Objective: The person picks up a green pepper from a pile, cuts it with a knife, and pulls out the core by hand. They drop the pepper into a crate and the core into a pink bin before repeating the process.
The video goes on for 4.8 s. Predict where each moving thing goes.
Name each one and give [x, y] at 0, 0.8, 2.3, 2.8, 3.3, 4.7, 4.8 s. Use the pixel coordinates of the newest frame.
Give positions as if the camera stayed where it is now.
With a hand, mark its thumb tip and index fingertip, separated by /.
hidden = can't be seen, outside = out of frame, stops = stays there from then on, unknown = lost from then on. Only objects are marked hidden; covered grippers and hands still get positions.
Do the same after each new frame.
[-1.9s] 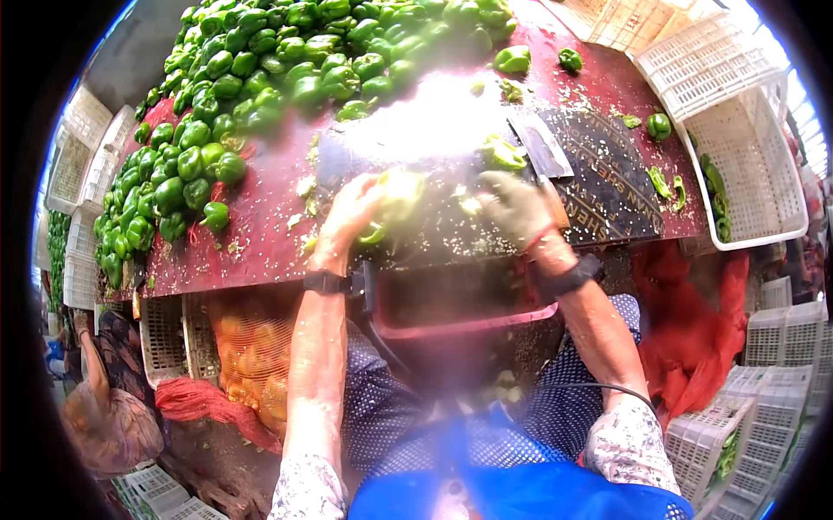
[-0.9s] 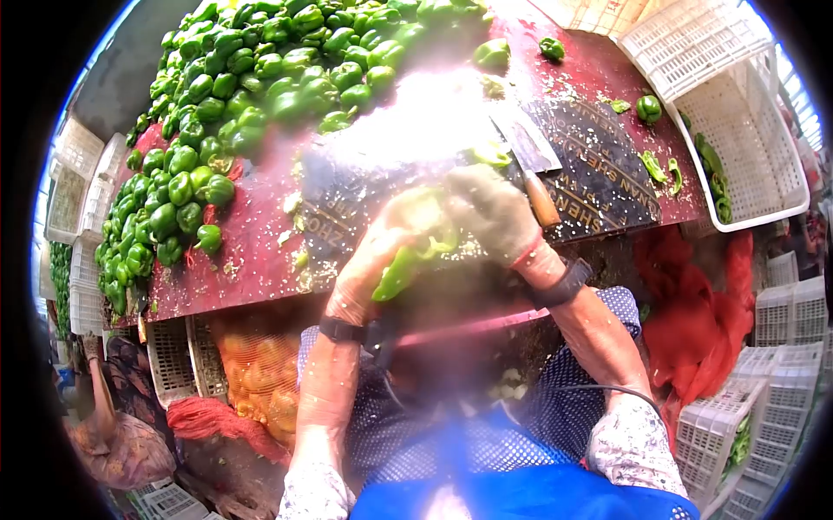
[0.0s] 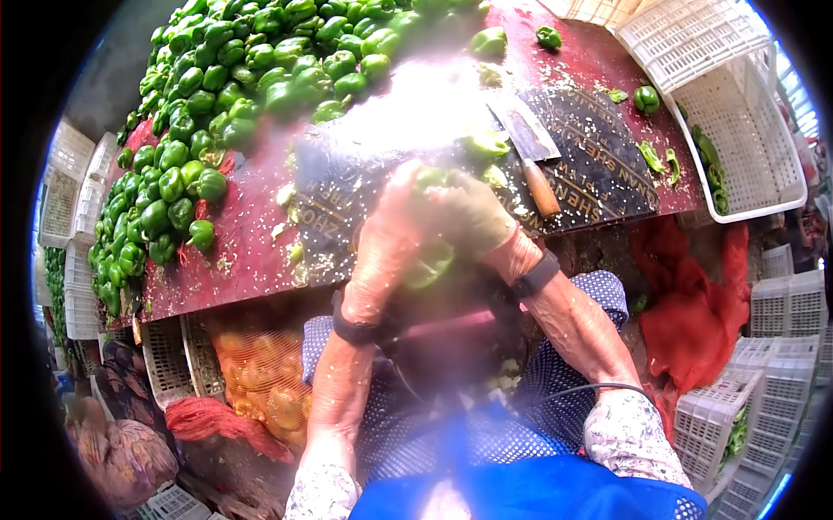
small cut green pepper piece: [427, 266] [388, 260] [421, 262] [414, 264] [408, 259] [401, 272] [397, 270]
large cut-open green pepper: [433, 186] [414, 180] [440, 184] [440, 187] [418, 188] [456, 219] [454, 217]
left hand: [412, 219]/[410, 163] [404, 202]/[404, 168] [438, 200]/[434, 198] [422, 210]/[422, 190] [400, 207]/[394, 178] [434, 207]/[448, 192] [431, 210]/[448, 189]
right hand: [428, 189]/[419, 179] [450, 210]/[443, 193] [439, 216]/[448, 212] [431, 215]/[438, 213] [428, 203]/[450, 195] [464, 190]/[458, 180] [483, 163]/[469, 162]

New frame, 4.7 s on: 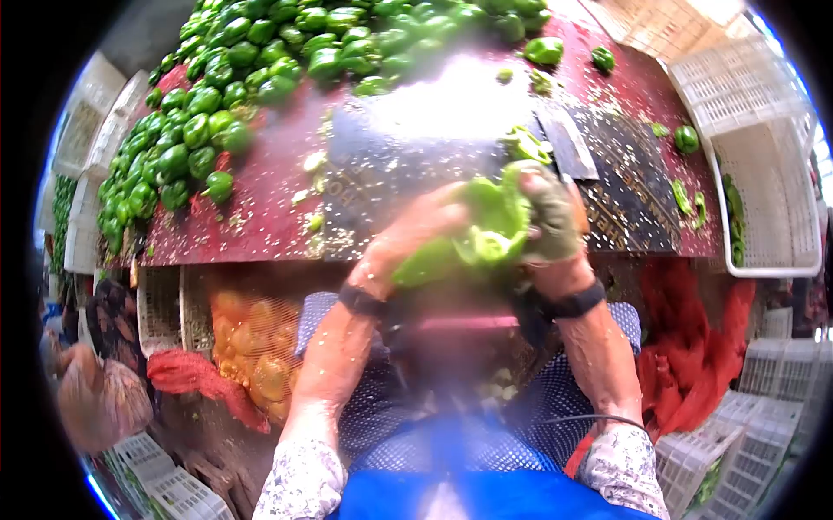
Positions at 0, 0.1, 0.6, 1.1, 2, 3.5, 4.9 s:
cleaver with wooden handle: [568, 151] [568, 151] [568, 151] [568, 151] [568, 151] [565, 143] [525, 138]
small cut green pepper piece: [429, 264] [426, 262] [431, 251] [435, 255] [395, 230] [394, 229] [376, 208]
large cut-open green pepper: [496, 221] [495, 218] [455, 193] [450, 181] [483, 190] [454, 176] [416, 150]
left hand: [478, 205]/[491, 191] [475, 206]/[493, 189] [433, 187]/[436, 169] [449, 211]/[450, 188] [424, 166]/[458, 170] [429, 221]/[431, 173] [405, 197]/[404, 164]
right hand: [510, 193]/[505, 182] [536, 170]/[522, 167] [477, 216]/[473, 190] [472, 219]/[474, 203] [492, 238]/[478, 213] [549, 172]/[554, 156] [538, 211]/[545, 160]

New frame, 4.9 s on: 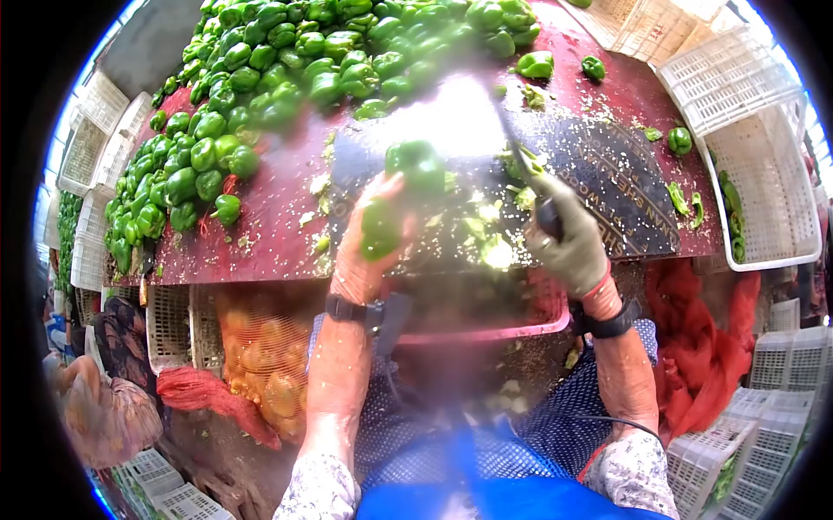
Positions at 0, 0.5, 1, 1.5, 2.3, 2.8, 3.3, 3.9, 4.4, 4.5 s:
cleaver with wooden handle: [518, 153] [415, 214] [431, 198] [510, 150] [564, 165] stops
small cut green pepper piece: [380, 227] [387, 249] [374, 240] [372, 245] [442, 268] [477, 267] [717, 331] hidden hidden hidden
large cut-open green pepper: [415, 170] [424, 174] [440, 179] [428, 191] [467, 240] [498, 244] [734, 303] hidden hidden hidden
green pepper stem end: [521, 165] [521, 165] [521, 165] [521, 165] [521, 165] [521, 165] [521, 165] [521, 165] [497, 193] [488, 227]
left hand: [407, 216]/[405, 184] [390, 234]/[400, 209] [406, 238]/[400, 227] [400, 213]/[407, 190] [459, 198]/[457, 191] [500, 202]/[502, 201] [507, 165]/[514, 149] [405, 151]/[423, 142] [329, 156]/[351, 146] [321, 158]/[344, 147]
right hand: [532, 223]/[536, 173] [499, 272]/[476, 227] [509, 232]/[498, 214] [542, 214]/[541, 175] [461, 237]/[448, 216] [484, 255]/[495, 222] [739, 317]/[737, 303] [783, 353]/[786, 329] [480, 217]/[485, 172] [481, 240]/[479, 202]

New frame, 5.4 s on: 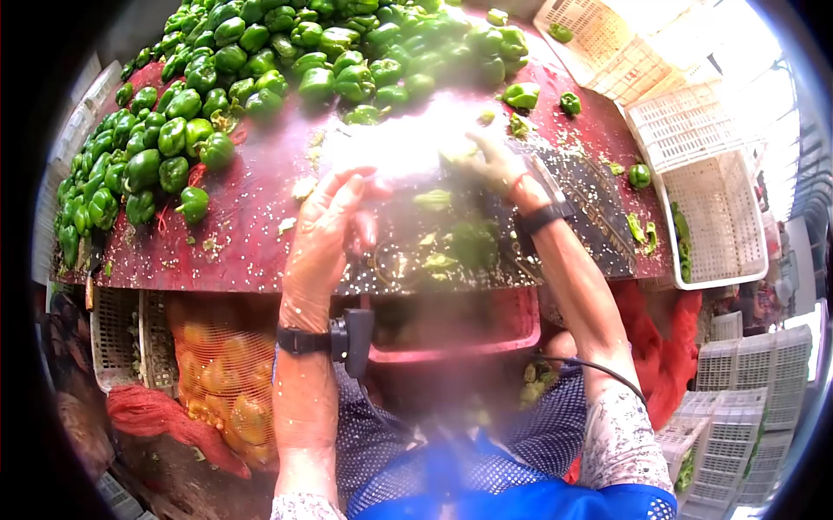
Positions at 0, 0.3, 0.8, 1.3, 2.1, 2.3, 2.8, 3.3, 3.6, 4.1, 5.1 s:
cleaver with wooden handle: [543, 179] [543, 179] [547, 185] [515, 229] [596, 187] [488, 203] [456, 297] [423, 293] [515, 256] [375, 242] [567, 182]
left hand: [352, 178]/[372, 170] [357, 172]/[373, 163] [326, 190]/[318, 176] [329, 199]/[326, 183] [304, 188]/[303, 176] [303, 181]/[302, 169] [266, 185]/[267, 170] [268, 176]/[271, 165] [254, 183]/[260, 170] [215, 190]/[221, 172] [343, 177]/[342, 162]
right hand: [459, 159]/[462, 132] [432, 250]/[418, 214] [559, 235]/[564, 219] [567, 286]/[566, 261] [595, 219]/[600, 218] [528, 238]/[526, 215] [530, 332]/[507, 308] [489, 335]/[466, 304] [546, 321]/[546, 291] [425, 286]/[409, 255] [575, 215]/[584, 201]

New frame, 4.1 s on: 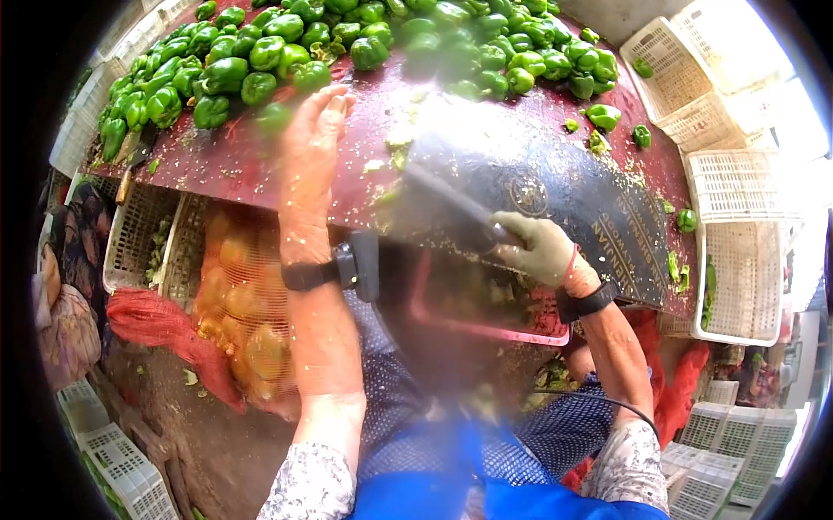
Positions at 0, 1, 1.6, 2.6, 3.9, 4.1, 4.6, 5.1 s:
cleaver with wooden handle: [449, 208] [625, 206] stops
green bell pepper: hidden hidden hidden hidden hidden hidden [518, 128] [501, 193]
left hand: [338, 100]/[346, 88] [459, 134]/[458, 121] [472, 165]/[468, 126] [477, 165]/[471, 126] [485, 160]/[467, 126] [486, 155]/[471, 120] [521, 136]/[502, 115] [487, 217]/[480, 169]
right hand: [505, 255]/[496, 224] [630, 235]/[640, 225] [611, 55]/[628, 57] [597, 64]/[608, 64] [543, 83]/[541, 74] [556, 76]/[556, 72] [521, 123]/[516, 104] [631, 248]/[641, 235]

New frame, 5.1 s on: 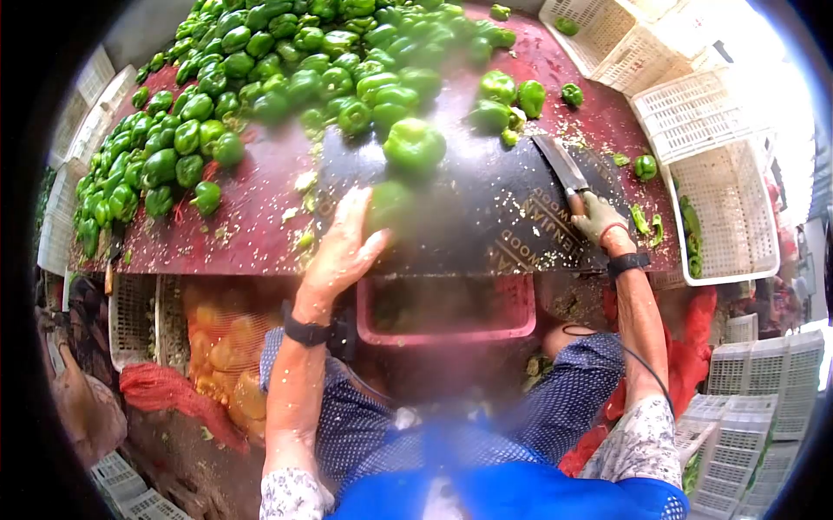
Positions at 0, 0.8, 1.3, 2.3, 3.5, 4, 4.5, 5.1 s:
cleaver with wooden handle: [562, 169] [502, 205] [486, 209] [488, 202] [532, 181] [507, 160] [488, 187] [438, 193]
green bell pepper: [391, 208] [473, 216] [449, 191] [439, 206] [476, 207] [505, 189] stops
plump light green bell pepper: [414, 146] [414, 146] [414, 146] [414, 146] [414, 146] [412, 142] [455, 178] [416, 188]
left hand: [381, 235]/[364, 192] [454, 239]/[478, 192] [441, 206]/[442, 176] [428, 227]/[419, 196] [479, 213]/[462, 192] [451, 174]/[445, 151] [457, 211]/[456, 150] [366, 173]/[348, 146]
right hand: [573, 216]/[584, 199] [544, 293]/[539, 261] [549, 310]/[550, 269] [540, 260]/[528, 241] [576, 303]/[570, 261] [554, 236]/[542, 218] [545, 252]/[533, 236] [476, 231]/[473, 218]

